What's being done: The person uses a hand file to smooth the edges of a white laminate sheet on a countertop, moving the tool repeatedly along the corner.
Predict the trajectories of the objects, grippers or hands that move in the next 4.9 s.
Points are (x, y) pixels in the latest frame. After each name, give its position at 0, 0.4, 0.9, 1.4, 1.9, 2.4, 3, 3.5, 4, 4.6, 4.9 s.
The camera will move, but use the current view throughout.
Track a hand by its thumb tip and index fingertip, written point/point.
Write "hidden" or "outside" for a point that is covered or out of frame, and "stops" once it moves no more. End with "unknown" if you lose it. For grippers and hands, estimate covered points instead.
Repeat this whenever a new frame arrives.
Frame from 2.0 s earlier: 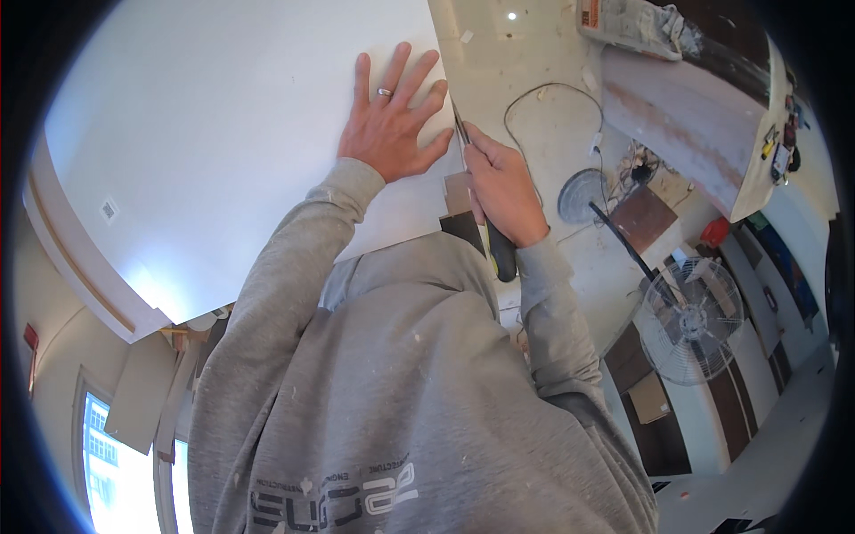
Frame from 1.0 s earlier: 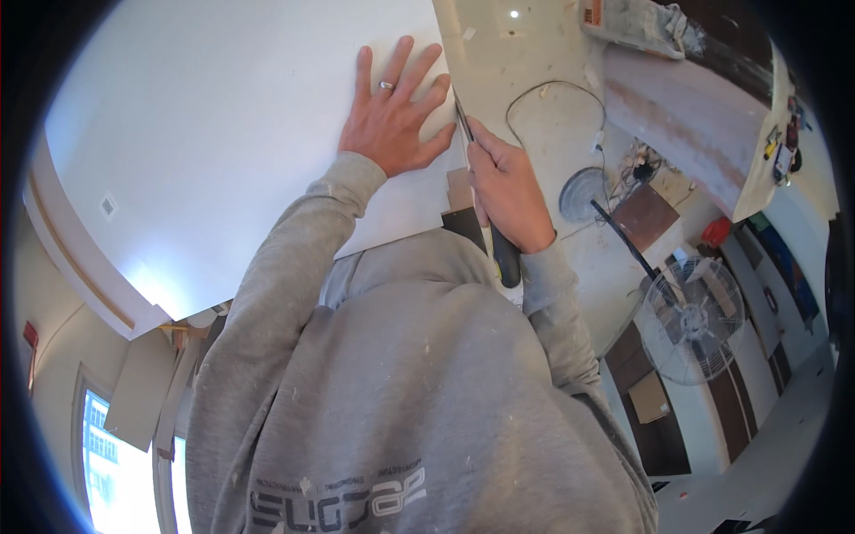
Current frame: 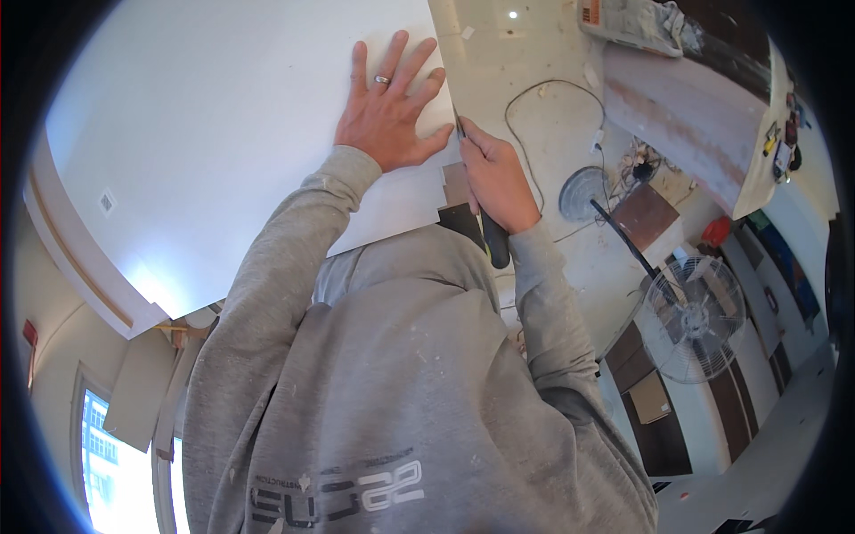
metal hand file with black handle: (477, 179) (479, 188) (476, 182) (480, 189) (483, 191) (479, 185) (476, 191) (479, 187) (478, 193) (479, 201) (477, 204)
right hand: (467, 143)/(453, 122) (466, 146)/(455, 127) (467, 143)/(451, 121) (468, 149)/(453, 128) (474, 156)/(458, 137) (465, 146)/(458, 127) (471, 156)/(453, 137) (469, 152)/(458, 131) (468, 155)/(462, 133) (470, 162)/(460, 141) (470, 167)/(460, 144)

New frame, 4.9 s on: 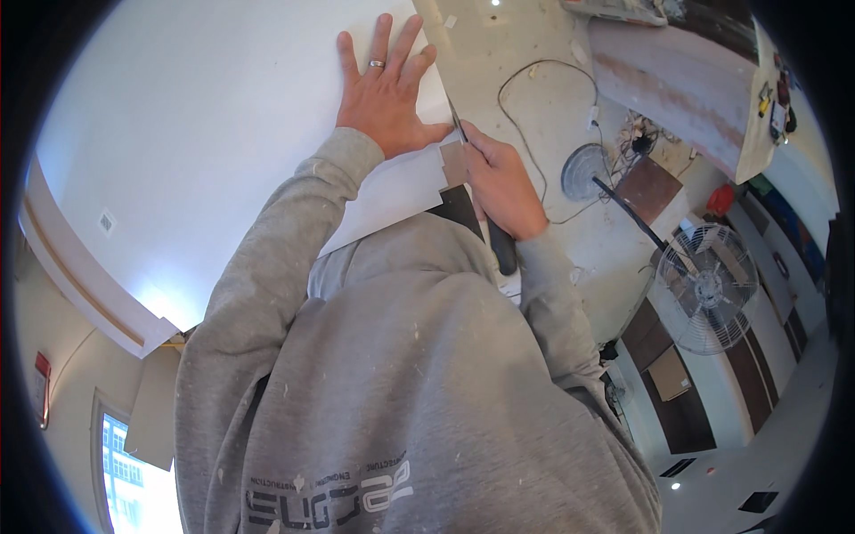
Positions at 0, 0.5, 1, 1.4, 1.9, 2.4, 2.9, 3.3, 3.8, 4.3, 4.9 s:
metal hand file with black handle: (480, 182) (480, 175) (478, 173) (478, 163) (484, 181) (483, 174) (518, 187) (298, 157) (160, 277) (297, 123) (454, 108)
left hand: (449, 118)/(433, 45) (448, 118)/(433, 44) (448, 121)/(435, 47) (448, 122)/(433, 46) (449, 128)/(430, 49) (446, 120)/(433, 46) (434, 139)/(427, 70) (284, 157)/(317, 128) (156, 264)/(154, 253) (291, 110)/(307, 82) (384, 65)/outside
right hand: (469, 144)/(456, 124) (469, 144)/(455, 126) (467, 138)/(449, 123) (471, 142)/(452, 125) (472, 147)/(462, 128) (473, 147)/(462, 131) (509, 164)/(508, 151) (331, 196)/(316, 152) (463, 92)/(456, 74) (322, 187)/(320, 117) (467, 123)/(451, 95)

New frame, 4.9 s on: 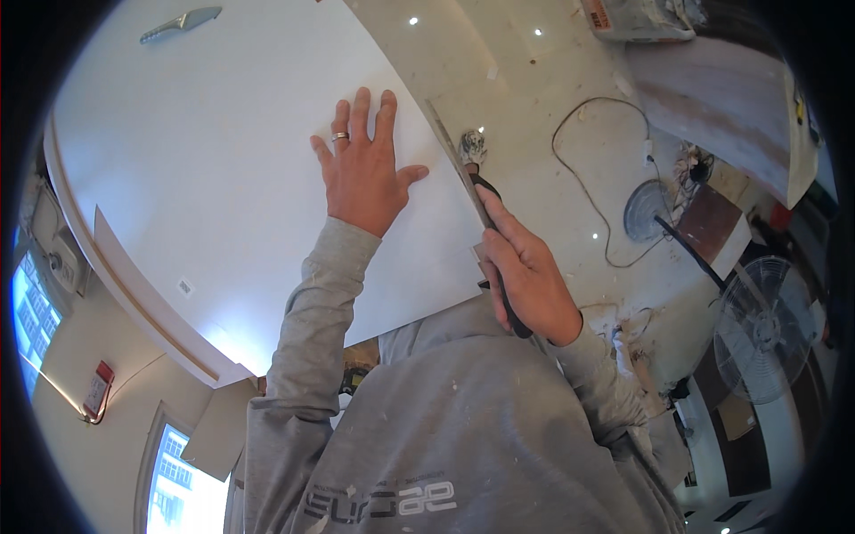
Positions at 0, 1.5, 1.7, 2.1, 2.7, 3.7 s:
metal hand file with black handle: (482, 214) (462, 166) (454, 159) (451, 158) (446, 140) (286, 237)
left hand: (419, 162)/(389, 93) (417, 169)/(404, 92) (417, 169)/(404, 92) (415, 172)/(400, 95) (417, 172)/(391, 96) (427, 236)/(412, 221)
right hand: (491, 234)/(481, 194) (464, 167)/(451, 148) (464, 163)/(447, 143) (455, 155)/(442, 140) (448, 135)/(431, 120) (285, 248)/(282, 225)

